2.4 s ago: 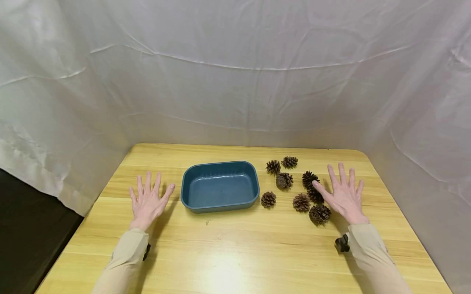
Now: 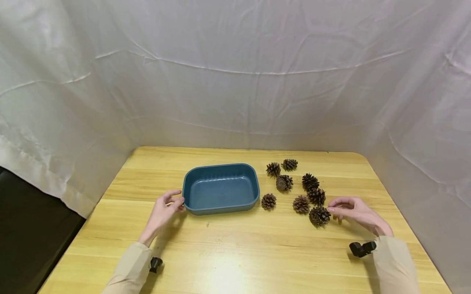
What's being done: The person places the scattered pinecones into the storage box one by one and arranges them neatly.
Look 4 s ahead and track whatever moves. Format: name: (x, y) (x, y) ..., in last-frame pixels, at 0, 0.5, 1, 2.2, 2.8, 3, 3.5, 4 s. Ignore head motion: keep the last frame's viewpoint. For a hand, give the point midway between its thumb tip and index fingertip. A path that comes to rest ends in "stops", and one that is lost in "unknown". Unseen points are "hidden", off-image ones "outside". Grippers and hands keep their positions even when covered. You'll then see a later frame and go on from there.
teal plastic storage box: (221, 189) (221, 190) (224, 197) (225, 201) stops
brown pinecone: (319, 216) (318, 216) (318, 216) (316, 209) (306, 197) (301, 193) (276, 188) (252, 187)
left hand: (184, 195) (185, 199) (186, 204) stops
right hand: (331, 210) (329, 211) (327, 212) (322, 206) (311, 190) (303, 184) (277, 181) (254, 182)

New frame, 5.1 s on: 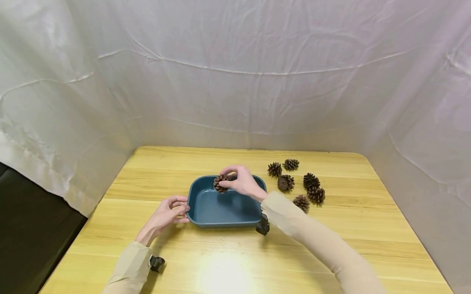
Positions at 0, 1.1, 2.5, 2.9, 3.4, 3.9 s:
brown pinecone: (222, 184) (208, 189) stops
right hand: (221, 179) (207, 183) (218, 186) (231, 187) (253, 188) (276, 190)

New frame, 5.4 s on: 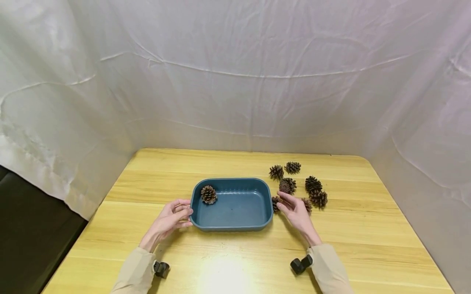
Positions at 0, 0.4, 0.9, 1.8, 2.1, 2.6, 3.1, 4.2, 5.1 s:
brown pinecone: (276, 204) (277, 204) (278, 204) (279, 199) (280, 197) (279, 191) (268, 189) (229, 192) (214, 202)
right hand: (279, 198) (278, 199) (278, 200) (279, 195) (280, 193) (278, 188) (267, 186) (228, 190) (210, 202)

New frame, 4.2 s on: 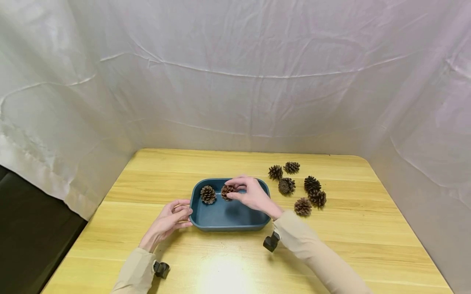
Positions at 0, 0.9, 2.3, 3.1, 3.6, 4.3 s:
brown pinecone: (229, 192) (214, 202) (208, 213) stops
right hand: (227, 190) (210, 202) (213, 203) (249, 192) (274, 188) (297, 193)

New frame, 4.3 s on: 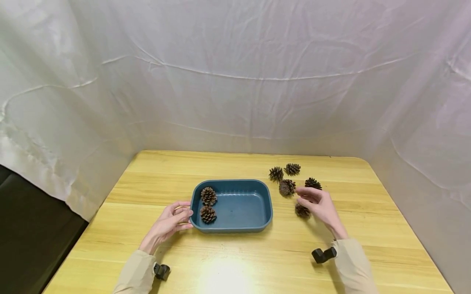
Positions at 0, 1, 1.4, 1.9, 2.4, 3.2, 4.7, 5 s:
brown pinecone: (302, 210) (302, 210) (303, 208) (303, 207) (303, 208) (302, 209) (292, 204) (286, 202)
right hand: (297, 195) (306, 202) (308, 203) (309, 203) (307, 204) (305, 205) (295, 200) (288, 199)

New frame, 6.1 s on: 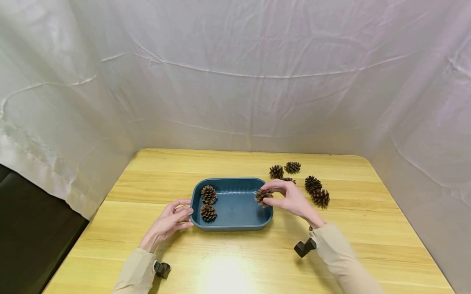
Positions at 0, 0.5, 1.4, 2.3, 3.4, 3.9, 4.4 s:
brown pinecone: (263, 198) (250, 202) (233, 210) (227, 213) (224, 215) stops
right hand: (263, 196) (249, 201) (233, 207) (228, 210) (226, 212) (228, 210) (233, 202)

